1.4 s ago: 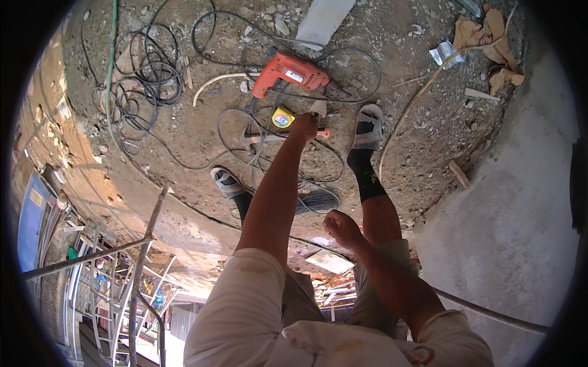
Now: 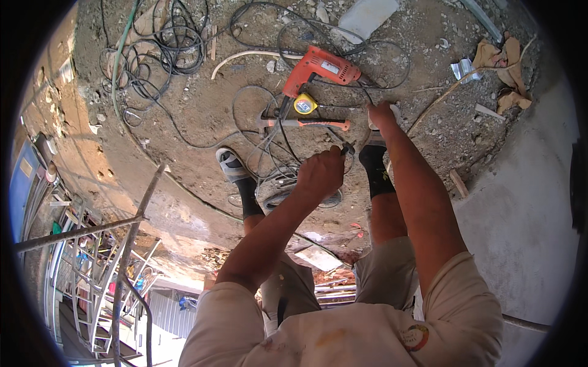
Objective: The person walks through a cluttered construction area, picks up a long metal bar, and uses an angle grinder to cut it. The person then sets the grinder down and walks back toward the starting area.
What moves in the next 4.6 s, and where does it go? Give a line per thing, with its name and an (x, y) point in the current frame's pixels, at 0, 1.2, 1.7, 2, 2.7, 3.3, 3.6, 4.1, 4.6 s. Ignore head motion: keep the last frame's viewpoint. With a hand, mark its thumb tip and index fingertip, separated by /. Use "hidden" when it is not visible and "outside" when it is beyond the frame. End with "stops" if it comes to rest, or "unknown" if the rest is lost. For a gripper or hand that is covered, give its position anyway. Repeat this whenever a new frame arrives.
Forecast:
red electric drill: (320, 68) (370, 96) (417, 80) (420, 84) (428, 91) stops
black extension cord with white socket: (372, 108) (365, 116) (365, 116) (365, 116) (357, 90) (308, 164) (304, 192) (301, 254) (267, 277)
left hand: (341, 160)/(333, 160) (328, 200)/(323, 175) (320, 217)/(315, 201) (320, 211)/(316, 195) (321, 209)/(316, 195) (307, 162)/(307, 155) (302, 251)/(308, 243) outside outside
right hand: (368, 104)/(378, 105) (366, 140)/(366, 132) (423, 122)/(422, 110) (430, 122)/(436, 108) (362, 93)/(361, 86) (316, 192)/(313, 183) (340, 180)/(349, 166) (269, 168)/(265, 148) (265, 210)/(260, 183)

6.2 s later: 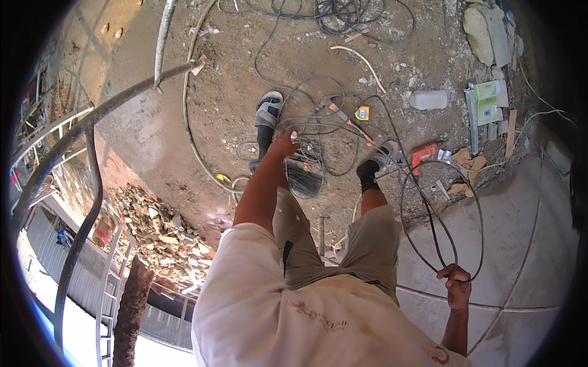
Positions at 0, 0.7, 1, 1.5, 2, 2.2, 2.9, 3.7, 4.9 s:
black extension cord with white socket: (432, 216) (394, 240) (395, 259) (396, 269) (399, 253) (366, 236) (226, 222) (166, 226) (101, 204)
left hand: (303, 146)/(293, 128) (395, 182)/(377, 168) (398, 168)/(399, 170) (418, 362)/(442, 334) (323, 291)/(325, 274) (292, 260)/(290, 244) (228, 226)/(227, 220) (246, 220)/(246, 212) (214, 241)/(219, 237)
right hand: (447, 284)/(449, 285) (408, 325)/(414, 324) (409, 322)/(415, 318) (391, 258)/(391, 240) (541, 184)/(533, 131) (519, 146)/(492, 138) (196, 182)/(202, 156) (112, 262)/(125, 250) (82, 218)/(90, 213)

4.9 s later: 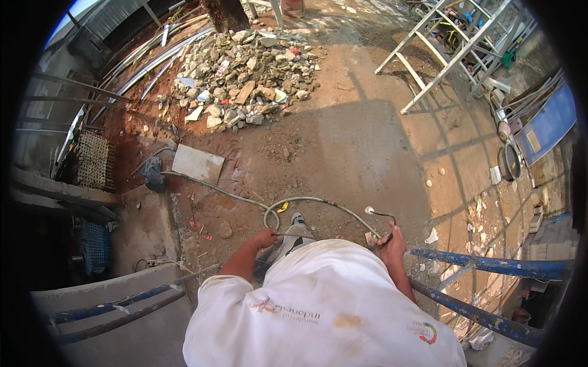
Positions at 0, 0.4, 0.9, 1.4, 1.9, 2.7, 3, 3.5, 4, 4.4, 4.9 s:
black extension cord with white socket: (379, 214) (369, 209) (385, 154) (380, 119) (377, 95) (388, 45) (371, 44) (376, 29) (381, 20) (376, 12) outside
left hand: (278, 240)/(276, 239) (267, 216)/(264, 216) (235, 190)/(235, 196) (251, 152)/(241, 163) (260, 123)/(251, 128) (288, 69)/(281, 73) (301, 49)/(295, 54) (319, 27)/(316, 30) outside outside outside
right hand: (395, 228)/(388, 223) (417, 195)/(413, 190) (431, 102)/(425, 100) (421, 96)/(415, 96) (401, 63)/(398, 66) (402, 52)/(399, 54) (381, 28)/(378, 31) (384, 27)/(381, 30) (386, 25)/(384, 25) (380, 15)/(379, 16) (376, 4)/(375, 5)

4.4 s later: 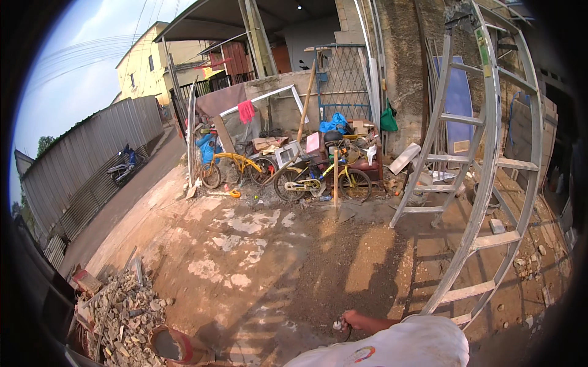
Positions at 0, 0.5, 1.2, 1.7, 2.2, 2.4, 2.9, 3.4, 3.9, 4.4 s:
black extension cord with white socket: (339, 326) (284, 298) (203, 274) (209, 253) (145, 280) (137, 280) (128, 273) (132, 283) (138, 286) (152, 296)
left hand: (224, 357)/(224, 362) outside (131, 294)/(134, 298) (183, 319)/(184, 324) (146, 275)/(154, 279) (141, 277)/(146, 278) (137, 275)/(141, 279) (135, 307)/(138, 312) (138, 313)/(141, 318) (142, 321)/(143, 327)
right hand: (340, 315)/(339, 319) (303, 295)/(302, 298) (245, 249)/(243, 252) (204, 234)/(204, 237) (161, 270)/(162, 272) (151, 276)/(153, 278) (125, 271)/(128, 274) (128, 281)/(130, 282) (138, 286)/(140, 287) (151, 296)/(153, 296)

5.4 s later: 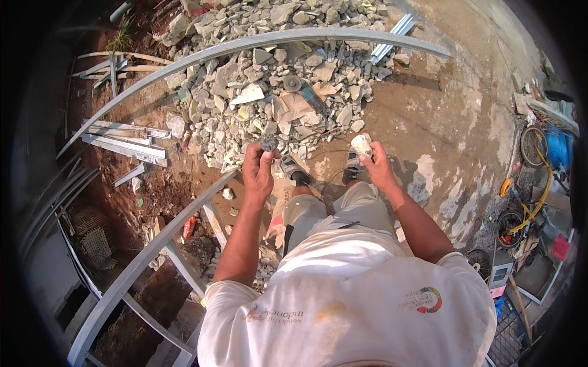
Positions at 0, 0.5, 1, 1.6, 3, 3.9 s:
black extension cord with white socket: (362, 145) (363, 128) (369, 122) (348, 143) (350, 133) (408, 118)
angle grinder's black power cord with plug: (274, 144) (287, 164) (314, 183) (329, 152) (295, 172) (168, 177)
left hand: (269, 151)/(271, 148) (246, 188)/(255, 158) (309, 188)/(316, 170) (323, 157)/(317, 155) (285, 181)/(303, 169) (57, 191)/(64, 182)
right hand: (361, 156)/(364, 149) (352, 145)/(349, 129) (356, 138)/(351, 124) (345, 159)/(350, 136) (343, 151)/(348, 126) (396, 125)/(407, 117)

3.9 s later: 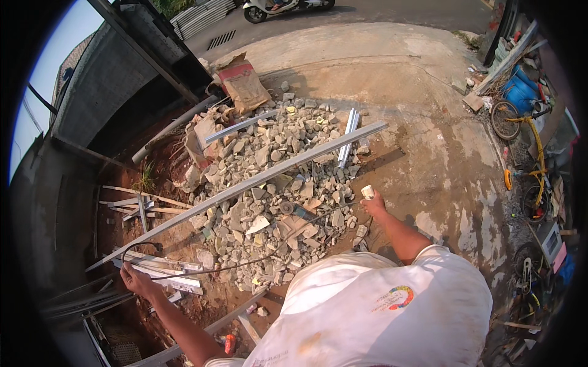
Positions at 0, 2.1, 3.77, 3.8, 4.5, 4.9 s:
black extension cord with white socket: (368, 193) (293, 235) (377, 235) (377, 234) (351, 222) (355, 233)
angle grinder's black power cord with plug: (207, 271) (231, 224) (244, 303) (244, 303) (234, 254) (190, 238)
left hand: (124, 263)/(129, 260) (65, 177)/(73, 212) (226, 301)/(237, 305) (227, 302)/(238, 308) (194, 266)/(195, 265) (148, 232)/(145, 228)
right hand: (361, 203)/(369, 192) (292, 252)/(284, 244) (366, 243)/(376, 234) (365, 242)/(375, 233) (339, 229)/(352, 217) (342, 237)/(357, 229)

